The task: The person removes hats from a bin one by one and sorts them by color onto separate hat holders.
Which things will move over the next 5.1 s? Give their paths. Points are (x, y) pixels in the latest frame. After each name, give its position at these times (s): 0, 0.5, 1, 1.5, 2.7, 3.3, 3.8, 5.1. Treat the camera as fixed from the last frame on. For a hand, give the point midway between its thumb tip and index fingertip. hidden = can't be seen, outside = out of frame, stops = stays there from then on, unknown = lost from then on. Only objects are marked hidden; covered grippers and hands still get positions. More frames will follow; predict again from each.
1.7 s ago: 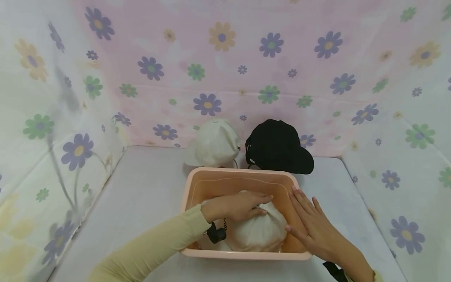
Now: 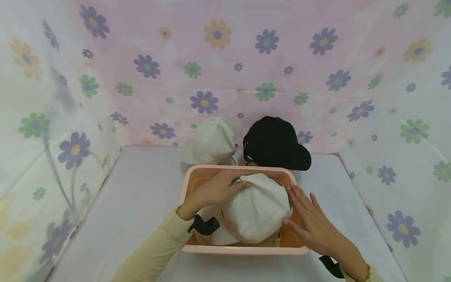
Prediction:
white baseball cap: (252, 210) (248, 204) (240, 185) (231, 143) (217, 141) (215, 143) stops
left hand: (251, 180) (244, 171) (238, 147) (226, 106) (215, 118) (214, 122) (207, 122) (170, 164)
right hand: (280, 205) (280, 204) (280, 205) (281, 204) (281, 205) (282, 204) (282, 204) (233, 128)

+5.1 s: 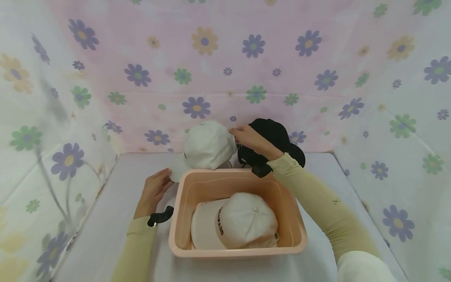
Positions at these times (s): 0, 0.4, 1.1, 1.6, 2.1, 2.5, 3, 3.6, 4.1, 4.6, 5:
white baseball cap: (206, 147) (205, 146) (203, 139) (205, 138) (206, 145) stops
left hand: (165, 169) (166, 164) (163, 151) (165, 150) (169, 155) (174, 157) (175, 159) (171, 164) (163, 156) (185, 140) (233, 170)
right hand: (225, 131) (223, 133) (223, 124) (219, 130) (218, 142) (220, 146) (220, 154) (221, 149) (241, 136) (264, 163) (273, 191)

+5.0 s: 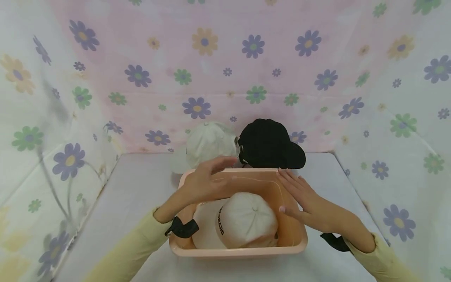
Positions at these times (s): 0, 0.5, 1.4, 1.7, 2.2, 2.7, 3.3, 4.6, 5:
white baseball cap with lettering: (241, 221) (241, 221) (244, 228) (244, 228) (244, 226) (244, 224) (245, 220) (236, 200) (227, 172)
left hand: (233, 170) (257, 198) (254, 214) (255, 213) (255, 208) (254, 205) (252, 199) (235, 170) (219, 141)
right hand: (273, 190) (275, 206) stops

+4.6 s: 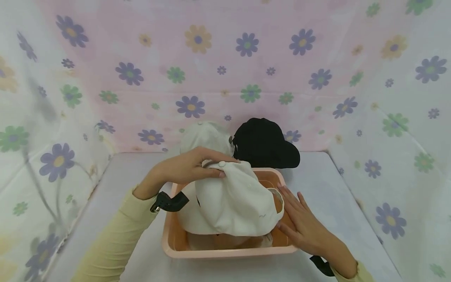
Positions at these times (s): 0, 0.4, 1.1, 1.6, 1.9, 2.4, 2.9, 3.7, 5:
white baseball cap with lettering: (230, 201) (221, 172) (200, 142) (205, 143) (206, 145) (205, 146) (205, 145) (202, 145) (198, 143)
left hand: (228, 170) (212, 141) (193, 117) (201, 117) (204, 122) (205, 129) (202, 130) (183, 127) (156, 166)
right hand: (270, 206) (271, 205) (271, 206) (271, 205) (270, 205) (271, 205) (271, 205) (271, 205) (220, 129)

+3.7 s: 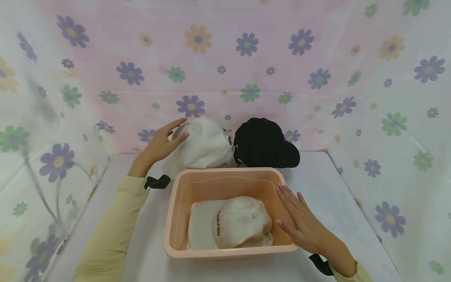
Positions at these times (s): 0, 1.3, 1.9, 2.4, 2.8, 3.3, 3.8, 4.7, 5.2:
white baseball cap with lettering: (202, 145) (198, 143) (197, 144) (196, 142) (196, 136) (201, 142) (201, 144) stops
left hand: (183, 126) (156, 166) (161, 166) (159, 165) (155, 155) (163, 157) (166, 159) (165, 161) (163, 164)
right hand: (271, 204) (220, 129) (217, 131) (217, 124) (212, 121) (214, 133) (215, 139) (211, 140) (212, 140)

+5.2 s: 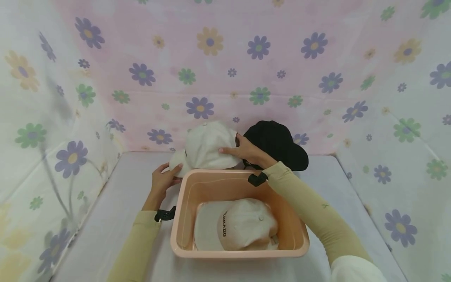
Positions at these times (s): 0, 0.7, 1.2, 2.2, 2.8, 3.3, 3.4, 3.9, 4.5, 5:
left hand: (172, 164) (170, 161) (191, 151) (257, 193) (256, 210) (260, 219) (260, 219) (260, 220) (255, 221) (257, 225)
right hand: (220, 142) (237, 139) (265, 172) (276, 203) stops

